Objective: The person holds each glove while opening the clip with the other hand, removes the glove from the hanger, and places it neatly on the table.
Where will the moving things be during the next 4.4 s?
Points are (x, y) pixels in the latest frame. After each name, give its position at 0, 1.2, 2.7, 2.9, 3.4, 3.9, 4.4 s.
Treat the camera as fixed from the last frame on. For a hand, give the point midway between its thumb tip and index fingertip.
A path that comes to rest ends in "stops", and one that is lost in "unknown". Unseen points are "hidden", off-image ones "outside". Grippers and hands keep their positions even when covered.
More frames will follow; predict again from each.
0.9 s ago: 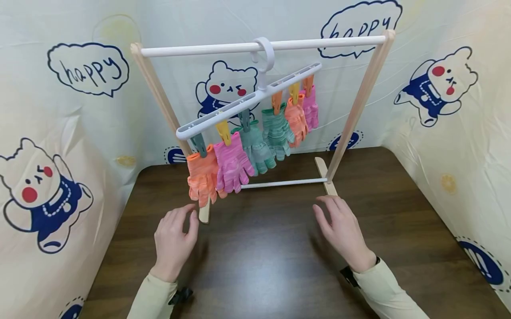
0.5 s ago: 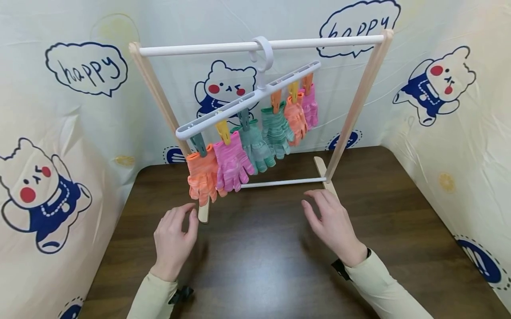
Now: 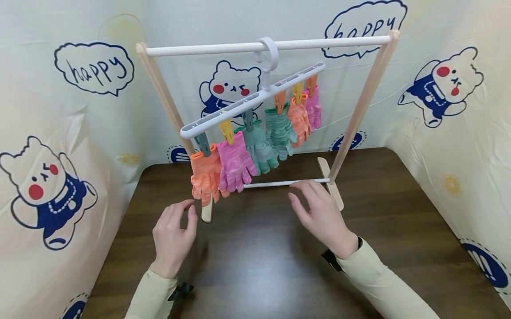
left hand: (184, 204) (177, 188) (187, 172) (190, 170) (195, 167) stops
right hand: (283, 193) (243, 181) (219, 168) (217, 164) (207, 159) (197, 161) (196, 159)

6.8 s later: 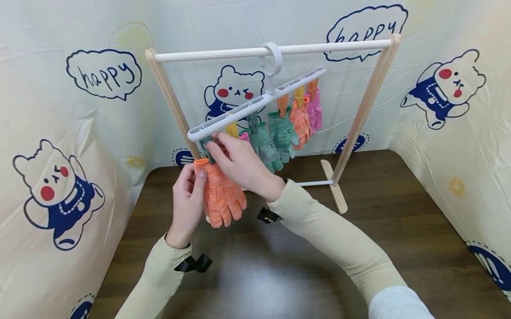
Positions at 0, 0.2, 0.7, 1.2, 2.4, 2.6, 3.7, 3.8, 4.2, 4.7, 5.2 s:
orange knit glove: (219, 191) (219, 191) (216, 185) (215, 184) (214, 191) (213, 191) (205, 195) (203, 195) (200, 197) (194, 200) (186, 201)
left hand: (198, 169) (199, 169) (200, 172) (199, 173) (199, 181) (198, 182) (189, 185) (188, 186) (186, 189) (180, 191) (173, 194)
right hand: (199, 148) (197, 143) (197, 139) (197, 137) (199, 138) (200, 137) (221, 163) (223, 167) (234, 174) (243, 178) (251, 183)

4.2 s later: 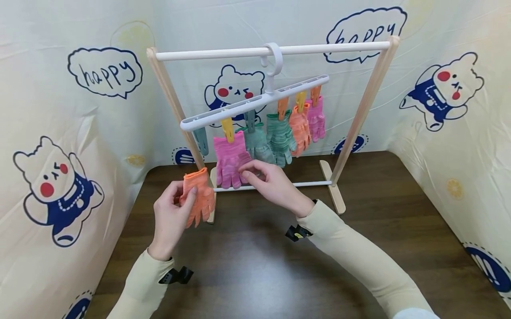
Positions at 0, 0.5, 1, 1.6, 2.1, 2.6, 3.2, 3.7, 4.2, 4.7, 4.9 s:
orange knit glove: (199, 196) (193, 198) (186, 199) (182, 202) (178, 201) (169, 198) (159, 190) (168, 192) (179, 205) (163, 216) (163, 216)
left hand: (185, 187) (179, 189) (172, 192) (168, 194) (164, 195) (155, 192) (148, 189) (159, 197) (170, 209) (175, 218) (176, 220)
right hand: (233, 173) (242, 177) (250, 182) (269, 188) (286, 190) (296, 192) (299, 195) (299, 198) (299, 199) stops

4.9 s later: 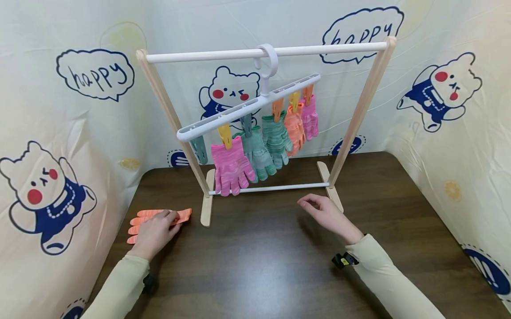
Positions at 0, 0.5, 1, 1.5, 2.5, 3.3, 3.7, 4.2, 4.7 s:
left hand: (172, 224) (174, 227) (171, 227) (172, 227) (189, 211) (199, 195) (202, 186) (212, 176) (214, 169)
right hand: (293, 203) (293, 204) (293, 204) (293, 204) (289, 196) (280, 191) (274, 186) (264, 179) (255, 168)

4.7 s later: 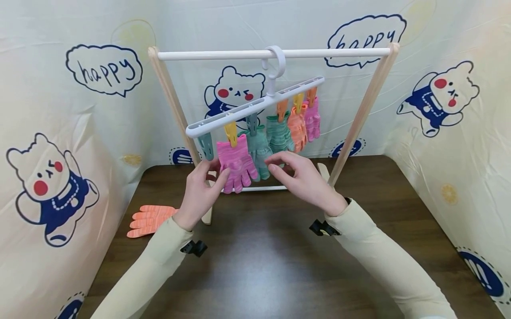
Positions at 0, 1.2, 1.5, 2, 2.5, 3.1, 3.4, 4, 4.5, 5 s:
pink knit glove: (236, 164) (236, 165) (235, 168) (234, 173) (233, 175) (233, 173) (233, 172) (232, 173) (231, 177) (230, 180)
right hand: (260, 166) (235, 141) (233, 136) (226, 132) (220, 126) (219, 125) (219, 124) (219, 124) (219, 124) (224, 126)

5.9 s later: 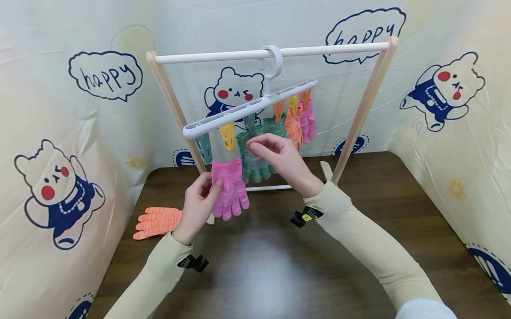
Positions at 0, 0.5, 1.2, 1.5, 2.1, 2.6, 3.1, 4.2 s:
pink knit glove: (230, 188) (223, 195) (224, 196) (228, 195) (245, 197) (241, 215) (243, 216) (242, 211)
left hand: (214, 179) (211, 187) (213, 193) (218, 194) (233, 201) (246, 217) (250, 226) (250, 221)
right hand: (243, 145) (260, 161) (279, 169) (284, 171) (286, 174) stops

